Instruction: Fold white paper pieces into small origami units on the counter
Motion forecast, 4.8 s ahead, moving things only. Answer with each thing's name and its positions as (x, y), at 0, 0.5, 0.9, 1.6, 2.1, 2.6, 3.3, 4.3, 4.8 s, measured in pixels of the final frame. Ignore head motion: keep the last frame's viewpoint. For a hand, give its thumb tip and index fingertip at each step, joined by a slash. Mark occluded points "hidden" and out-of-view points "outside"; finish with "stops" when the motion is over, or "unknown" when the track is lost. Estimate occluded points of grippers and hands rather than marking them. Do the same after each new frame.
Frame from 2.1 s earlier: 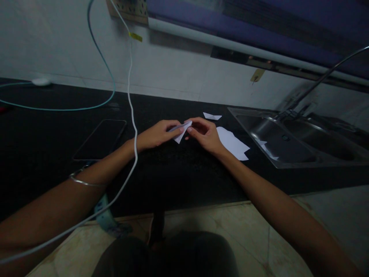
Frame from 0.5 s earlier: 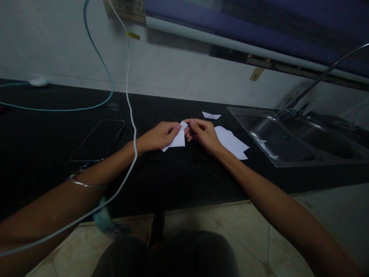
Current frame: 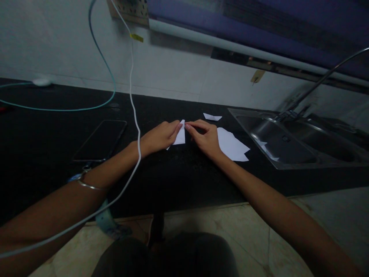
white folded paper boat: (179, 135) (180, 141) (191, 125) (191, 130) (182, 125) (181, 133) (183, 132) (186, 128) (182, 132)
left hand: (183, 128)/(182, 133) (185, 130)/(183, 140) (184, 132)/(180, 138) (184, 132)/(187, 132) (177, 114)/(172, 126) (187, 121)/(180, 129) (183, 130)/(181, 116) (182, 116)/(190, 129) (183, 130)/(188, 134)
right hand: (188, 125)/(183, 125) (186, 128)/(184, 131) (199, 118)/(198, 123) (193, 129)/(194, 131) (191, 123)/(194, 132) (179, 135)/(187, 137) (184, 131)/(185, 135) (193, 127)/(187, 120) (193, 128)/(185, 123)

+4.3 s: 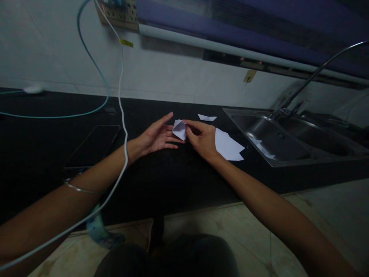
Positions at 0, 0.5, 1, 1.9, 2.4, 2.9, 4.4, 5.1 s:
left hand: (174, 118)/(184, 131) (177, 132)/(182, 136) (181, 131)/(183, 139) (176, 133)/(180, 127) (175, 130)/(177, 128) (173, 126)/(175, 121) (179, 128)/(179, 136) (177, 127)/(176, 137)
right hand: (187, 129)/(180, 122) (186, 130)/(178, 125) (183, 128)/(183, 127) (187, 123)/(187, 122) (188, 123)/(186, 121) (184, 125)/(183, 127) (179, 130)/(180, 128) (182, 128)/(183, 126)

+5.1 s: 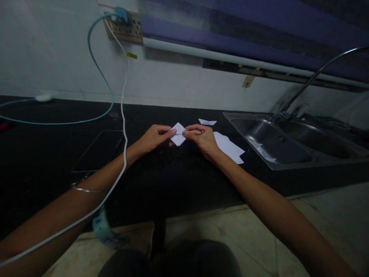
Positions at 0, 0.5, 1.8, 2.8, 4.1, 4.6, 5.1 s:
white folded paper boat: (178, 134) (178, 131) (180, 132) (178, 139) (177, 138) (179, 142) (180, 143)
left hand: (178, 132)/(177, 141) (178, 131)/(178, 139) (172, 130)/(174, 129) (179, 139)/(174, 149) (179, 142)/(177, 148) (182, 145)/(180, 146) (182, 144)/(179, 141)
right hand: (183, 132)/(184, 130) (183, 130)/(181, 131) (188, 130)/(185, 126) (180, 137)/(179, 136) (178, 140)/(188, 142) (179, 143)/(183, 140) (180, 140)/(181, 134)

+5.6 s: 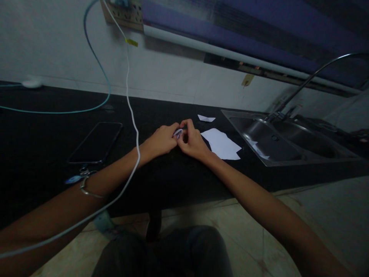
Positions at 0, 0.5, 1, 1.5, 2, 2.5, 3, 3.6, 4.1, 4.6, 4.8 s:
white folded paper boat: (178, 133) (180, 130) (181, 132) (181, 131) (177, 136) (176, 135) (180, 132) (178, 138) (181, 123) (179, 121) (176, 124)
left hand: (179, 136)/(182, 132) (180, 132)/(182, 126) (184, 129)/(186, 137) (186, 129)/(183, 144) (184, 137)/(176, 150) (184, 139)/(176, 149) (180, 130)/(174, 140) (180, 133)/(174, 141) (175, 120)/(174, 131) (172, 115)/(172, 119) (181, 126)/(177, 132)
right hand: (178, 138)/(179, 127) (184, 132)/(186, 129) (180, 133)/(183, 131) (183, 133)/(179, 129) (179, 133)/(180, 137) (179, 131)/(180, 139) (183, 129)/(181, 136) (181, 134)/(180, 136) (190, 122)/(188, 123) (188, 123)/(189, 124) (185, 126)/(186, 126)

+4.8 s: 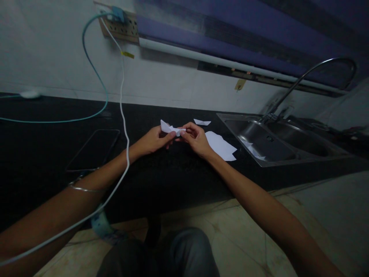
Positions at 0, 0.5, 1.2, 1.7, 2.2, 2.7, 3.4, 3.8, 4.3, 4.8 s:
white folded paper boat: (172, 129) (169, 129) (175, 131) (175, 132) (177, 136) (177, 139) (179, 141) (180, 143) (181, 137) (201, 125)
left hand: (177, 131)/(173, 137) (174, 129)/(169, 141) (175, 132)/(171, 146) (174, 129)/(170, 146) (174, 130)/(168, 146) (177, 134)/(170, 148) (178, 138)/(173, 149) stops
right hand: (181, 132)/(182, 131) (182, 131)/(182, 131) (178, 134)/(177, 134) (178, 135)/(177, 137) (179, 137)/(177, 131) (183, 140)/(180, 141) (179, 142)/(177, 144) (182, 142)/(179, 145) (186, 137)/(183, 139) (208, 125)/(203, 126)

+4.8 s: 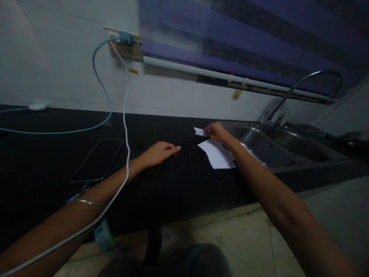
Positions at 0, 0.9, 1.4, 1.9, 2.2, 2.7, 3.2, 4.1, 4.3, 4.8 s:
white paper sheet: (217, 153) (215, 155) (226, 142) (167, 139) (170, 144) (165, 135) (167, 134) (168, 135) (164, 131) (167, 128)
left hand: (181, 148)/(176, 157) (180, 150)/(175, 159) (180, 148)/(178, 155) (169, 135)/(174, 136) (178, 141)/(178, 141) (169, 132)/(166, 137) (171, 135)/(171, 137) (172, 139)/(163, 146) (171, 134)/(163, 142) (172, 138)/(169, 146)
right hand: (207, 133)/(203, 134) (215, 162)/(216, 159) (232, 154)/(230, 149) (178, 145)/(175, 136) (176, 141)/(176, 132) (176, 132)/(176, 137) (177, 132)/(178, 140) (177, 135)/(178, 137) (175, 138)/(177, 144) (176, 137)/(179, 143)

